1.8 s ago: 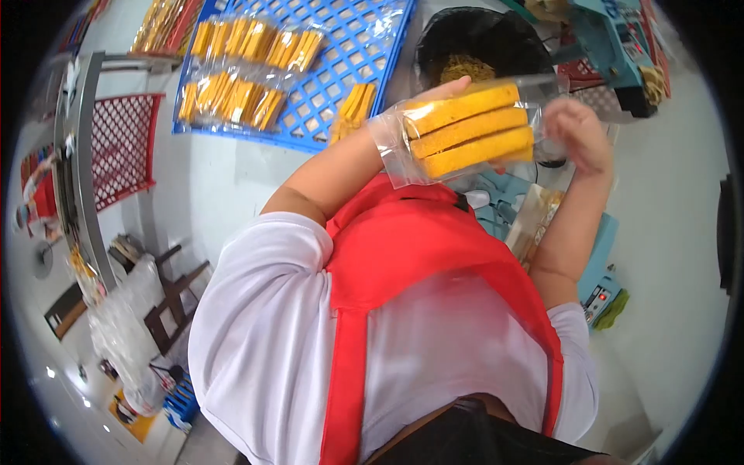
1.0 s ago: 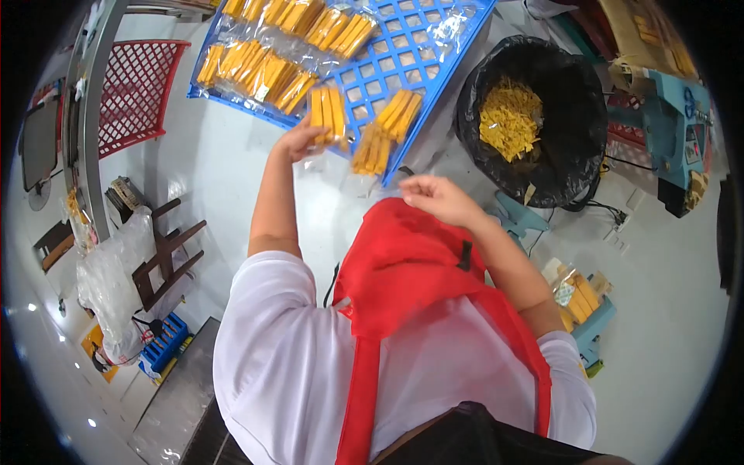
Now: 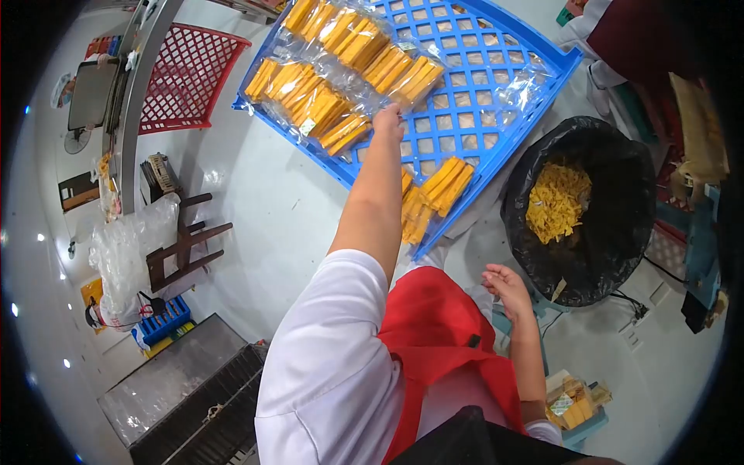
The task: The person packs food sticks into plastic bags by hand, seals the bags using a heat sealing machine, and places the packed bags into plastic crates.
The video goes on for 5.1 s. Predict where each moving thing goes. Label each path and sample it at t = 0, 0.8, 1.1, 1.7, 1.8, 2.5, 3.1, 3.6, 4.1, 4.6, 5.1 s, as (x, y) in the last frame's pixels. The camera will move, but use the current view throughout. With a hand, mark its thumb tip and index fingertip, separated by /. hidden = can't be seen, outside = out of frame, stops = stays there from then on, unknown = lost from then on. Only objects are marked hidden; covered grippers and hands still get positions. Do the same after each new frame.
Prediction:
clear bag of yellow food sticks: (416, 81) (516, 307) (565, 451) hidden hidden (627, 439) (640, 438) (654, 433) hidden hidden hidden
left hand: (397, 100)/(399, 105) outside unknown
right hand: (488, 274)/(487, 267) (582, 298)/(528, 263) (579, 460)/(574, 389) unknown

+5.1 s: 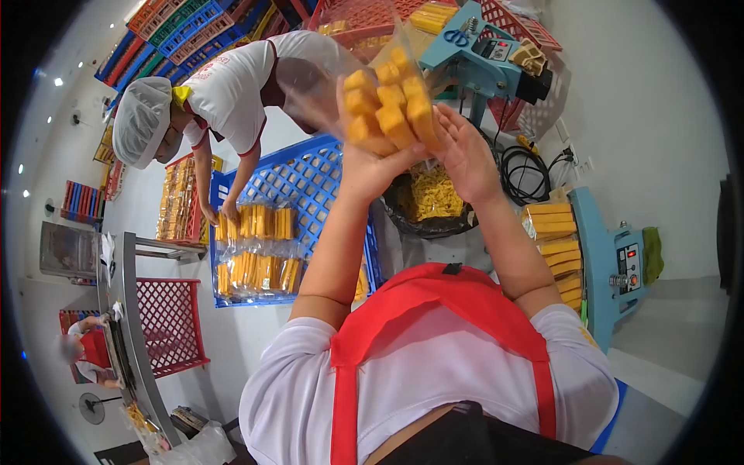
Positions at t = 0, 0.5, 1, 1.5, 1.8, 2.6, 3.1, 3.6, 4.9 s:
clear bag of yellow food sticks: (389, 107) (432, 171) (444, 163) (420, 192) (386, 186) (324, 260) (332, 245) stops
clear bag of yellow food sticks: (291, 276) (291, 276) (291, 276) (291, 276) (291, 276) (291, 276) (291, 276) (287, 279) (427, 97)
left hand: (423, 152)/(358, 92) (401, 158)/(430, 145) (410, 147)/(446, 143) (381, 166)/(419, 158) (359, 207)/(388, 196) (321, 262)/(322, 261) (324, 267)/(322, 266) (298, 256)/(290, 247) (417, 111)/(364, 72)
right hand: (453, 129)/(438, 105) (445, 106)/(437, 71) (455, 130)/(437, 138) (477, 114)/(451, 118) (424, 157)/(413, 167) (384, 262)/(384, 265) (385, 258)/(386, 261) (399, 255)/(398, 258) (477, 120)/(438, 107)

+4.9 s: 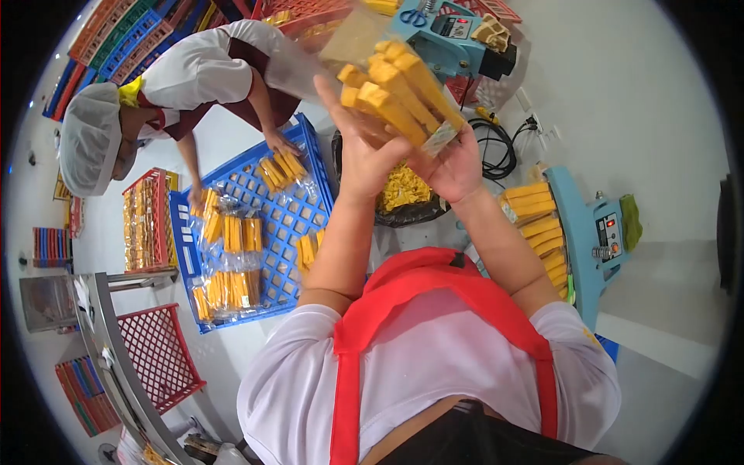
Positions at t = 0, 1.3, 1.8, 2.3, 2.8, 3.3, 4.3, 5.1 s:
clear bag of yellow food sticks: (401, 95) (467, 113) (447, 161) (448, 174) (458, 182) (448, 185) (430, 179) (428, 181)
left hand: (395, 118)/(325, 73) (412, 144)/(425, 108) (391, 146)/(404, 118) (393, 131)/(435, 140) (394, 157)/(434, 158) (397, 156)/(427, 155) (388, 168)/(398, 127) (390, 199)/(389, 119)
right hand: (456, 115)/(412, 104) (455, 154)/(468, 112) (526, 199)/(524, 162) (484, 210)/(487, 162) (506, 210)/(496, 169) (490, 221)/(479, 193) (491, 194)/(483, 165) (485, 209)/(477, 185)

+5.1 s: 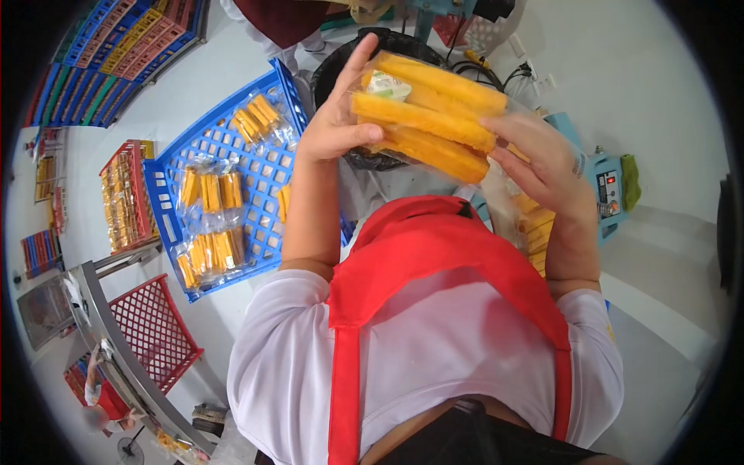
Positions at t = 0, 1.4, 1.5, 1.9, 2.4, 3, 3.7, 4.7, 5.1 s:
clear bag of yellow food sticks: (428, 116) (426, 105) (425, 101) (448, 63) (473, 64) (446, 50) (434, 40) (330, 45) (346, 51)
left hand: (383, 137)/(379, 46) (373, 105)/(375, 49) (372, 104)/(370, 46) (372, 68)/(389, 42) (467, 97)/(428, 21) (432, 60)/(426, 21) (436, 69)/outside (305, 50)/(302, 19) (367, 91)/(324, 31)
right hand: (499, 153)/(490, 123) (497, 148)/(483, 121) (504, 150)/(489, 124) (501, 60)/(502, 53) (483, 40)/(471, 34) (510, 66)/(463, 61) (493, 64)/(444, 59) (416, 49)/(360, 64) (405, 62)/(375, 40)

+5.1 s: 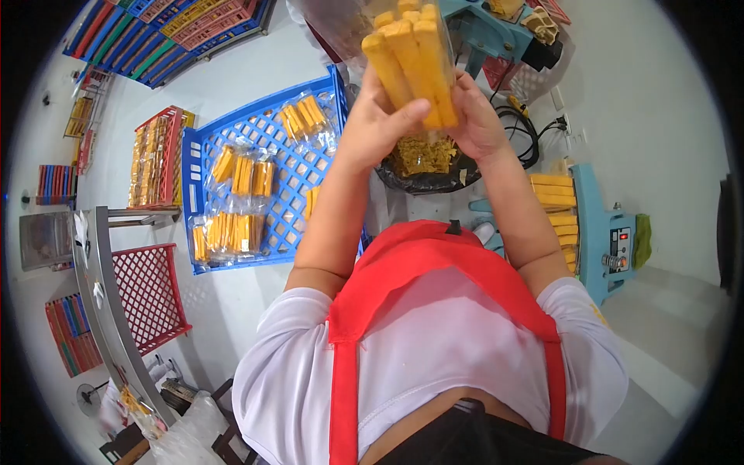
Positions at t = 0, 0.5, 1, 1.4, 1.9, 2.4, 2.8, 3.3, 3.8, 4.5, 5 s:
clear bag of yellow food sticks: (413, 67) (457, 139) (451, 126) (451, 125) (401, 174) (399, 155) (378, 142) (384, 167) (373, 164) (323, 191) (277, 179)
left hand: (426, 102)/(399, 46) (398, 109)/(449, 104) (408, 117)/(440, 115) (409, 118)/(440, 114) (382, 128)/(424, 127) (410, 162)/(379, 89) (375, 143)/(370, 96) (365, 143)/(391, 132) (349, 142)/(378, 129) (342, 188)/(332, 158) (281, 186)/(285, 173)
right hand: (459, 87)/(436, 65) (439, 75)/(406, 78) (445, 92)/(410, 89) (440, 94)/(412, 93) (430, 68)/(401, 56) (407, 75)/(404, 61) (414, 112)/(399, 76) (377, 100)/(356, 114) (384, 91)/(349, 92) (364, 179)/(357, 178) (346, 160)/(335, 147)

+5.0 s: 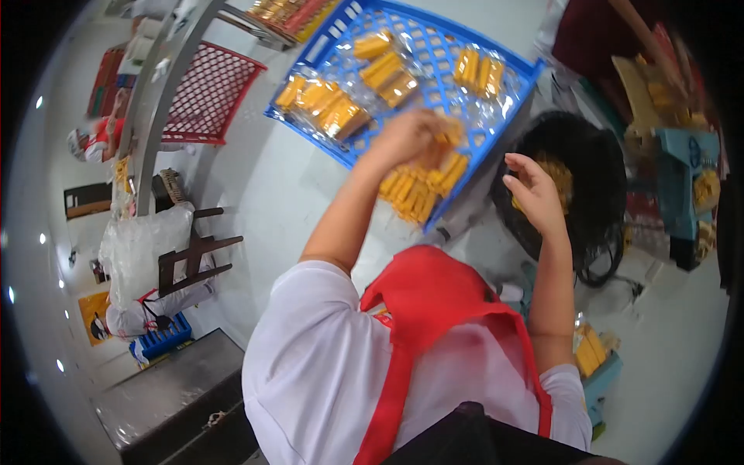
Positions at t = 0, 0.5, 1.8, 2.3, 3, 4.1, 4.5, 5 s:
clear bag of yellow food sticks: (439, 139) (473, 127) (465, 141) hidden hidden hidden hidden hidden
green-handled scissors: hidden hidden hidden (530, 432) (530, 428) (543, 444) stops
left hand: (429, 138)/(444, 129) (457, 143)/(462, 138) (357, 174)/(356, 175) (436, 102)/(441, 108) (536, 313)/(526, 312) (581, 405)/(585, 403) (583, 392)/(589, 382) (594, 359)/(603, 351)
right hand: (507, 180)/(509, 158) (511, 249)/(511, 241) (508, 256)/(510, 248) (513, 297)/(514, 297) (516, 431)/(520, 431) (563, 407)/(560, 403) (566, 397)/(559, 391) (545, 411)/(542, 412)

